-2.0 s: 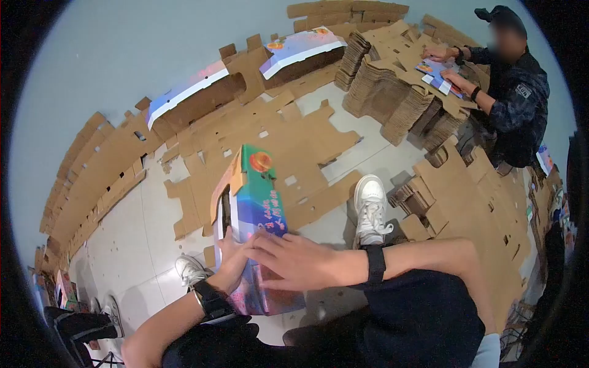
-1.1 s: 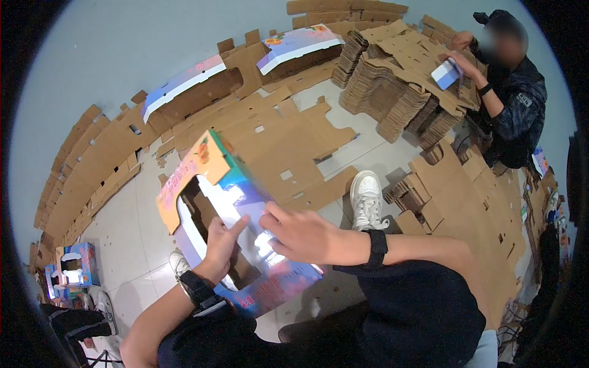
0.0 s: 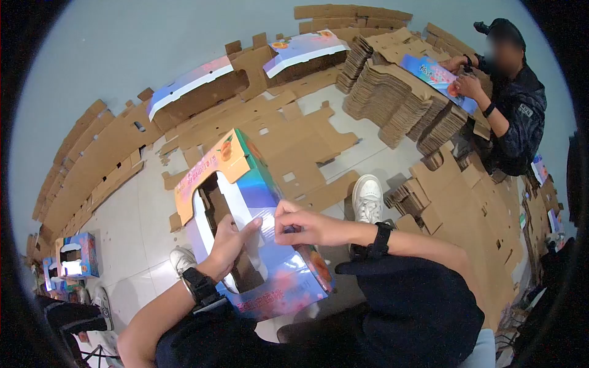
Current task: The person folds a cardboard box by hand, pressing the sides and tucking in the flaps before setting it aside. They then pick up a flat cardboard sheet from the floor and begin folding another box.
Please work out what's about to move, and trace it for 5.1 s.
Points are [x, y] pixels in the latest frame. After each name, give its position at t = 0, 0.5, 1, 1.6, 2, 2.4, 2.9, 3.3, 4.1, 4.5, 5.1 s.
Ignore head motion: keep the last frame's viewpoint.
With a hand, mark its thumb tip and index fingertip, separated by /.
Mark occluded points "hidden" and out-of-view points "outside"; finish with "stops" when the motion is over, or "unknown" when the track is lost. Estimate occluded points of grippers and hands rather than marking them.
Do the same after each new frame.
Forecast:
colorful peach-print cardboard box: [247, 225] [238, 228] [239, 229] [236, 207] [231, 214] [251, 228] [261, 235] [245, 246] [233, 229] [230, 213] [214, 183]
left hand: [259, 220]/[250, 220] [262, 228]/[251, 221] [261, 223]/[250, 217] [242, 194]/[235, 199] [210, 189]/[218, 191] [245, 224]/[241, 217] [272, 255]/[274, 246] [268, 263]/[259, 258] [261, 244]/[253, 242] [261, 231]/[248, 232] [241, 192]/[225, 200]
right hand: [279, 248]/[282, 241] [287, 256]/[290, 249] [282, 248]/[293, 239] [269, 265]/[255, 249] [262, 259]/[278, 249] [279, 259]/[297, 255] [291, 250]/[309, 247] [282, 286]/[278, 268] [284, 274]/[275, 268] [287, 263]/[283, 257] [281, 221]/[274, 208]

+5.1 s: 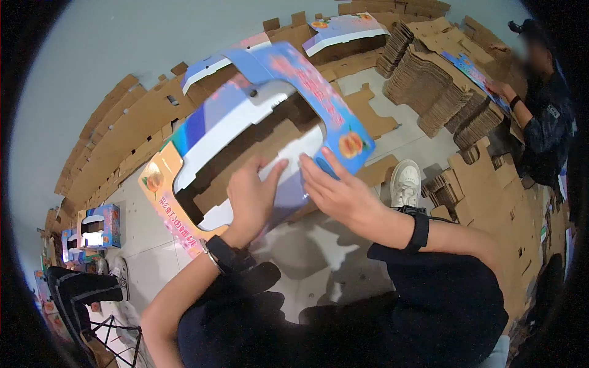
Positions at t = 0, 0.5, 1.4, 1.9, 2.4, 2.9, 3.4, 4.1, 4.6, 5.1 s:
colorful peach-print cardboard box: [256, 152] [262, 182] [280, 202] [281, 199] [269, 188] [272, 196] [274, 203] [270, 191] [265, 197] [260, 192]
left hand: [284, 163]/[266, 172] [260, 156]/[266, 179] [256, 166]/[265, 185] [252, 168]/[262, 185] [250, 162]/[266, 171] [267, 170]/[282, 179] [266, 170]/[279, 184] [288, 181]/[293, 191] [294, 196]/[293, 205] [299, 198]/[294, 205]
right hand: [324, 196]/[318, 183] [317, 237]/[313, 223] [313, 232]/[331, 226] [308, 240]/[323, 229] [336, 174]/[344, 164] [341, 180]/[343, 177] [343, 176]/[341, 175] [346, 208]/[340, 201] [348, 229]/[351, 226] [349, 232]/[345, 229]

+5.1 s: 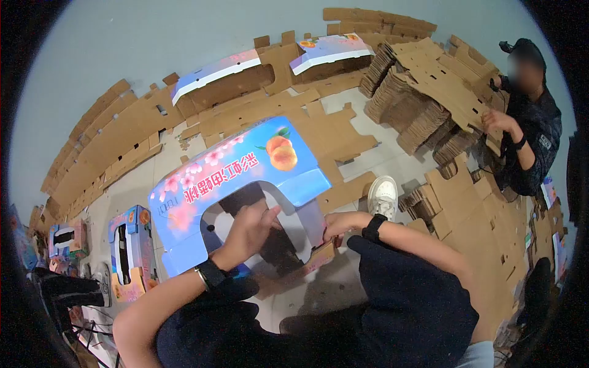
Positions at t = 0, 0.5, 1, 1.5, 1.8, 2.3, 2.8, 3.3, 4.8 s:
colorful peach-print cardboard box: [244, 202] [242, 212] [248, 228] [252, 193] [259, 194] [254, 194] [254, 197] [257, 200] [246, 201]
left hand: [280, 209]/[275, 215] [267, 211]/[258, 220] [240, 271]/[240, 260] [244, 240]/[243, 244] [250, 247]/[248, 246] [249, 242]/[246, 243] [252, 242]/[250, 241] [265, 248]/[260, 237] [239, 215]/[231, 231]
right hand: [327, 243]/[324, 241] [318, 246]/[319, 247] [318, 246]/[320, 247] [318, 230]/[326, 230] [324, 234]/[330, 234] [326, 233]/[331, 232] [333, 201]/[334, 194] [315, 240]/[318, 233] [299, 250]/[286, 241]

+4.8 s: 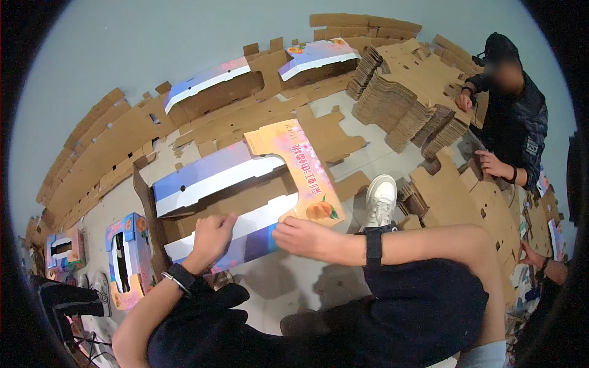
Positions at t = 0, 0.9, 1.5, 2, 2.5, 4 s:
colorful peach-print cardboard box: [241, 201] [246, 204] [244, 208] [258, 216] [267, 210] [262, 124]
left hand: [235, 214]/[228, 231] [240, 222]/[232, 229] [240, 225]/[228, 234] [243, 227]/[227, 232] [240, 226]/[222, 232] [239, 214]/[249, 190]
right hand: [294, 246]/[281, 237] [300, 247]/[290, 240] [311, 253]/[309, 251] [344, 203]/[349, 197] [400, 196]/[392, 183] [349, 144]/[333, 138]

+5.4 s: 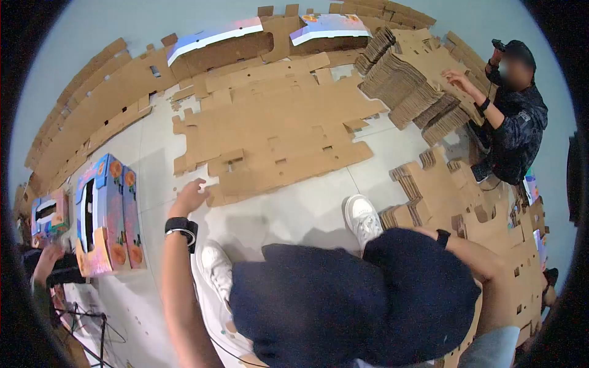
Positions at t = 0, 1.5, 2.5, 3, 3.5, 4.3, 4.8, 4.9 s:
colorful peach-print cardboard box: [276, 133] [270, 131] [273, 129] [267, 130] [264, 123] [264, 120] [258, 121] [274, 117]
left hand: [210, 196]/[202, 183] [216, 180]/[212, 185] [202, 187]/[203, 191] [202, 194]/[199, 202] [213, 187]/[206, 194] [225, 205]/[220, 182] [229, 207]/[218, 180] [229, 212]/[218, 186]
right hand: [402, 244]/[386, 237] [361, 137]/[364, 140] [339, 157]/[342, 153] [333, 149]/[336, 148] [320, 140]/[322, 131] [279, 249]/[278, 248] [282, 249]/[279, 248] [285, 252]/[281, 251]

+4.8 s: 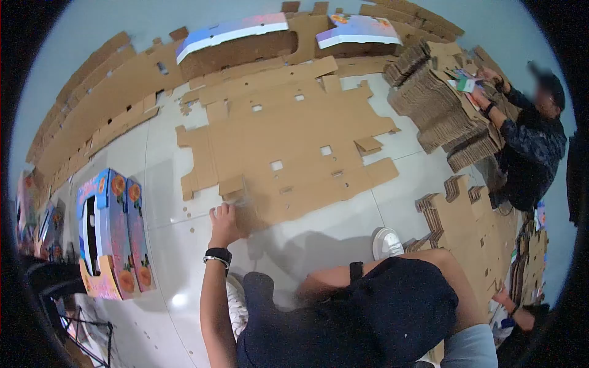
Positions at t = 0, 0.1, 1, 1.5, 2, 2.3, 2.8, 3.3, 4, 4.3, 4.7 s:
colorful peach-print cardboard box: [287, 152] [307, 150] stops
colorful peach-print cardboard box: [103, 235] [103, 235] [111, 246] [114, 253] [122, 251] [121, 237] [174, 153] [181, 53] [316, 146] stops
left hand: [245, 235]/[234, 204] [245, 240]/[234, 211] [144, 285]/[118, 280] [144, 281]/[122, 284] [124, 306]/[116, 299] [129, 321]/[118, 309] [137, 315]/[111, 281] [137, 318]/[50, 225] [315, 211]/[302, 178] [322, 197]/[315, 176] [323, 205]/[314, 175]
right hand: [307, 292]/[303, 289] [310, 296]/[305, 294] [316, 305]/[305, 302] [347, 240]/[335, 232] [447, 251]/[439, 240] [445, 284]/[438, 272] [508, 251]/[497, 246] [485, 275]/[481, 254] [357, 172]/[351, 161] [331, 185]/[325, 176] [333, 192]/[332, 196]

